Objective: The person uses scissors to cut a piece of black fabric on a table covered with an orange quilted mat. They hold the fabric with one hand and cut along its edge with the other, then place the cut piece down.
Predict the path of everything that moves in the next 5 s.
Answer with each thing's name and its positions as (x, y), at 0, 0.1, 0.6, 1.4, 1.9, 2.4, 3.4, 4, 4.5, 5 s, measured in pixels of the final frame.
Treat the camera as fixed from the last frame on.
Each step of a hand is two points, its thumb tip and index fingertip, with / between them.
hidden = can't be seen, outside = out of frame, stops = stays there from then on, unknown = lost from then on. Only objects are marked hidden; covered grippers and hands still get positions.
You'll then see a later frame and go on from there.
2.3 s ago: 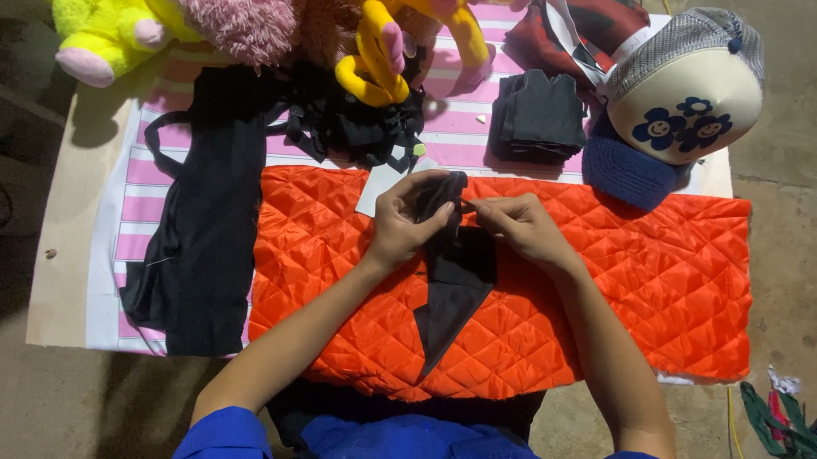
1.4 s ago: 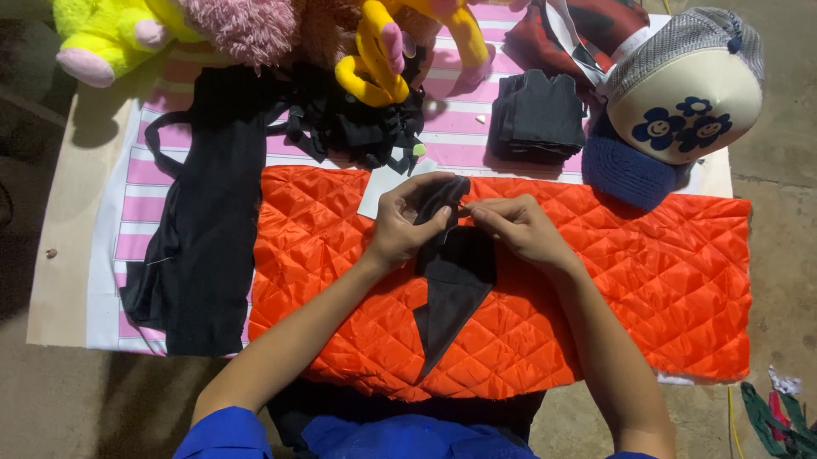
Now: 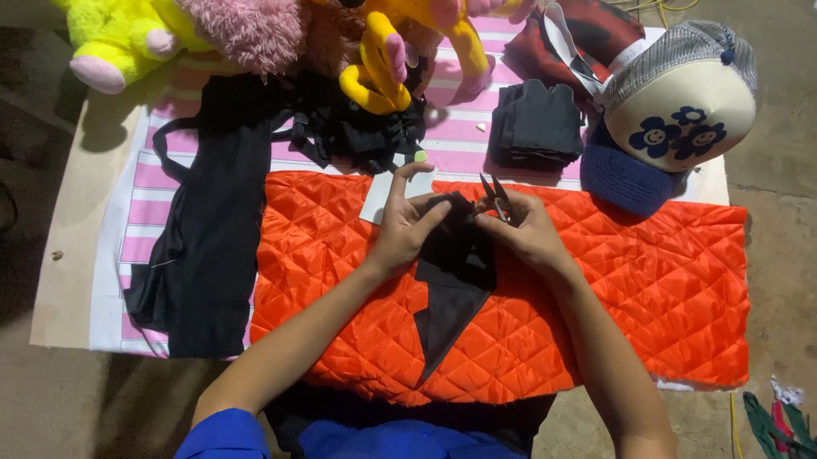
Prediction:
small scissors (thread snips): (498, 201) (501, 204) (512, 202) (468, 207) stops
left hand: (449, 210)/(430, 170) (448, 209)/(426, 168) (448, 201)/(447, 183) (452, 208)/(450, 179) (449, 210)/(452, 184) (455, 217)/(459, 186) (449, 204)/(450, 177) (463, 217)/(457, 184) stops
right hand: (475, 219)/(475, 205) (472, 223)/(477, 207) (482, 219)/(486, 208) (481, 210)/(465, 222) (473, 212)/(463, 235) (467, 212)/(483, 248) (472, 212)/(490, 248) stops

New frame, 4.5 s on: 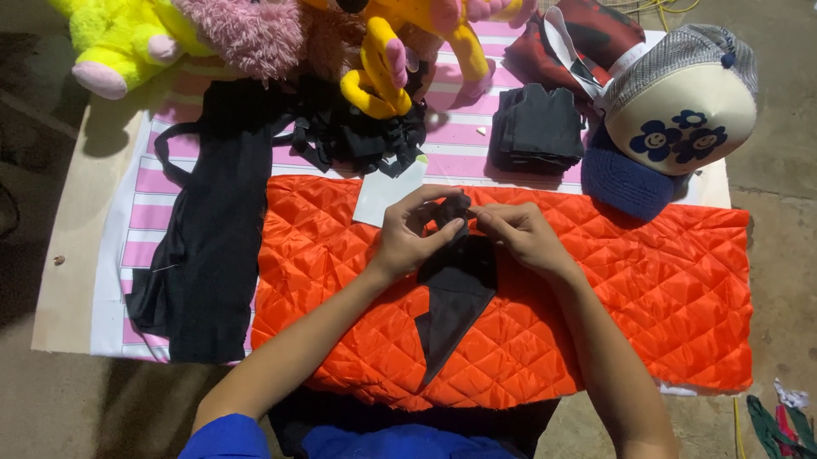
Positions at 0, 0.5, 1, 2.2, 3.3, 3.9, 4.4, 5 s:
small black fabric piece: (451, 212) (451, 211) (451, 212) (453, 216) (453, 229) (462, 216) (469, 216) (439, 205)
small scissors (thread snips): (475, 215) (474, 215) (475, 216) (479, 217) (506, 205) (513, 205) (512, 204) (467, 211)
left hand: (466, 223)/(460, 188) (464, 222)/(457, 185) (466, 225)/(460, 186) (469, 229)/(465, 189) (473, 242)/(459, 180) (450, 215)/(459, 216) (467, 224)/(473, 212) (455, 209)/(452, 187)
right hand: (473, 212)/(496, 249) (472, 213)/(493, 251) (468, 211)/(489, 252) (470, 216)/(490, 251) (472, 219)/(475, 207) (478, 214)/(481, 210) (478, 214)/(481, 209) (485, 216)/(462, 212)

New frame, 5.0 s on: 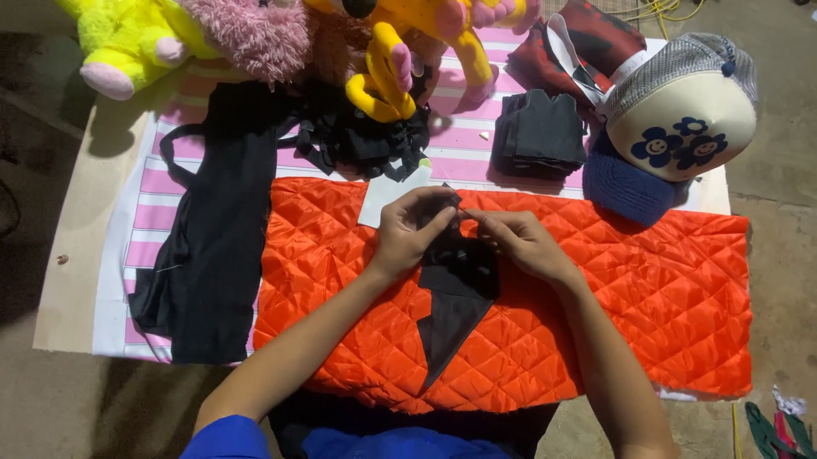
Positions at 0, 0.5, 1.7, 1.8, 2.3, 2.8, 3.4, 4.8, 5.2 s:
small black fabric piece: (443, 208) (446, 214) (447, 215) (447, 214) (449, 217) (449, 215) (457, 230) (474, 221) (472, 226)
small scissors (thread snips): (470, 214) (477, 215) (476, 215) (476, 215) (477, 217) (478, 217) (502, 220) (522, 206) (522, 206)
left hand: (458, 212)/(456, 191) (469, 224)/(463, 192) (470, 222)/(462, 182) (470, 224)/(462, 183) (472, 228)/(464, 183) (472, 227)/(462, 180) (474, 241)/(456, 172) (459, 220)/(460, 212) (458, 220)/(473, 212)
right hand: (488, 219)/(465, 216) (484, 221)/(465, 224) (481, 218)/(463, 208) (480, 218)/(463, 207) (480, 218)/(465, 206) (480, 216)/(463, 215) (463, 224)/(468, 196) (490, 213)/(494, 206) (490, 213)/(494, 205)

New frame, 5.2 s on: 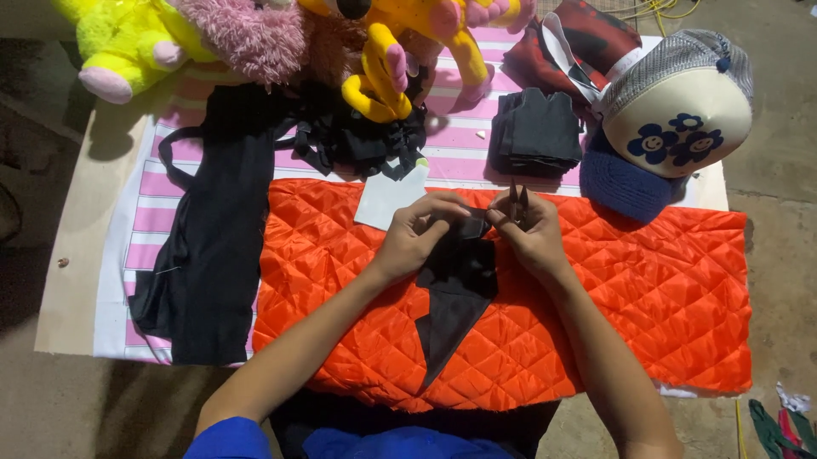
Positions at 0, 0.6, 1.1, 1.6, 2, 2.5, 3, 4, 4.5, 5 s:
small black fabric piece: (468, 224) (467, 226) (433, 207) (437, 216) (436, 218) (436, 218) (434, 212) (443, 221) stops
small scissors (thread snips): (518, 204) (514, 203) (481, 217) (470, 218) stops
left hand: (455, 218)/(469, 211) (468, 227)/(470, 212) (445, 202)/(447, 183) (458, 222)/(461, 194) (458, 225)/(461, 195) (456, 225)/(459, 196) (456, 220)/(456, 191) (464, 231)/(466, 197) (452, 213)/(461, 190) (459, 217)/(465, 198)
right hand: (486, 211)/(490, 204) (480, 210)/(482, 203) (495, 199)/(492, 234) (470, 219)/(491, 259) (471, 219)/(490, 256) (468, 220)/(462, 246) (470, 221)/(453, 224) (468, 223)/(470, 253) (464, 217)/(482, 257) (465, 221)/(471, 255)

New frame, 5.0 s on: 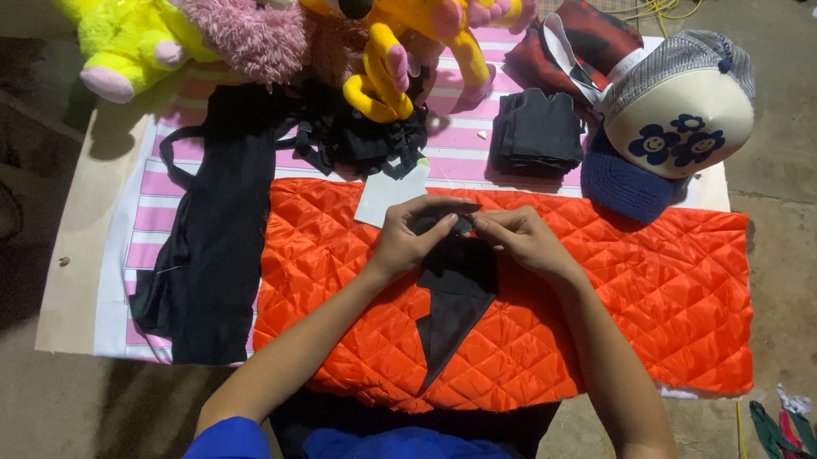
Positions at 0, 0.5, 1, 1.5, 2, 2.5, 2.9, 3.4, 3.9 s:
left hand: (460, 217)/(466, 198) (470, 230)/(474, 200) (470, 230)/(474, 199) (469, 228)/(471, 195) (471, 231)/(474, 197) (453, 214)/(454, 187) (454, 209)/(451, 187) (457, 211)/(462, 194) (463, 221)/(463, 194)
right hand: (467, 221)/(473, 255) (474, 226)/(462, 244) (474, 226)/(456, 233) (474, 224)/(457, 228) (470, 223)/(453, 229) (479, 217)/(467, 236) (475, 214)/(461, 233) (477, 219)/(468, 242) (472, 217)/(467, 246)

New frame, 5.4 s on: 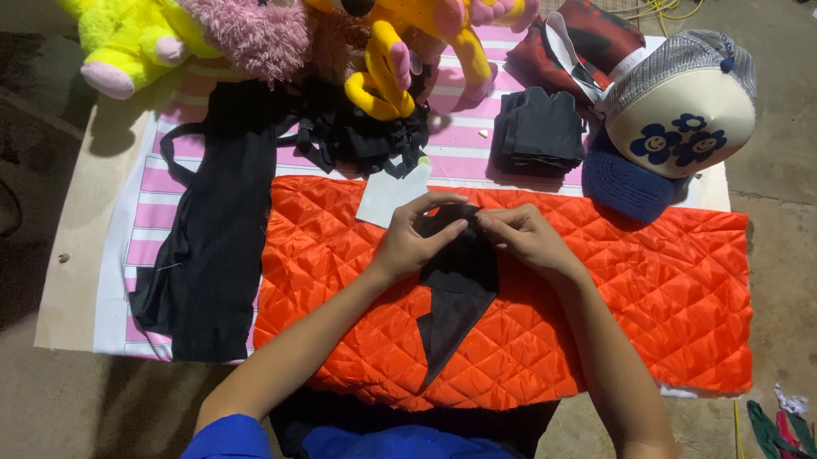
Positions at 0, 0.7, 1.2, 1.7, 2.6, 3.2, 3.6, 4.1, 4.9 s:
small scissors (thread snips): (481, 218) (484, 218) (482, 218) (484, 219) (483, 219) (484, 220) (484, 220) (483, 216) (495, 209)
right hand: (477, 219)/(471, 246) (475, 217)/(488, 254) (474, 219)/(487, 254) (471, 218)/(485, 255) (475, 222)/(478, 253) (474, 220)/(466, 246) (475, 221)/(484, 254) (477, 215)/(487, 250) (471, 223)/(474, 216)

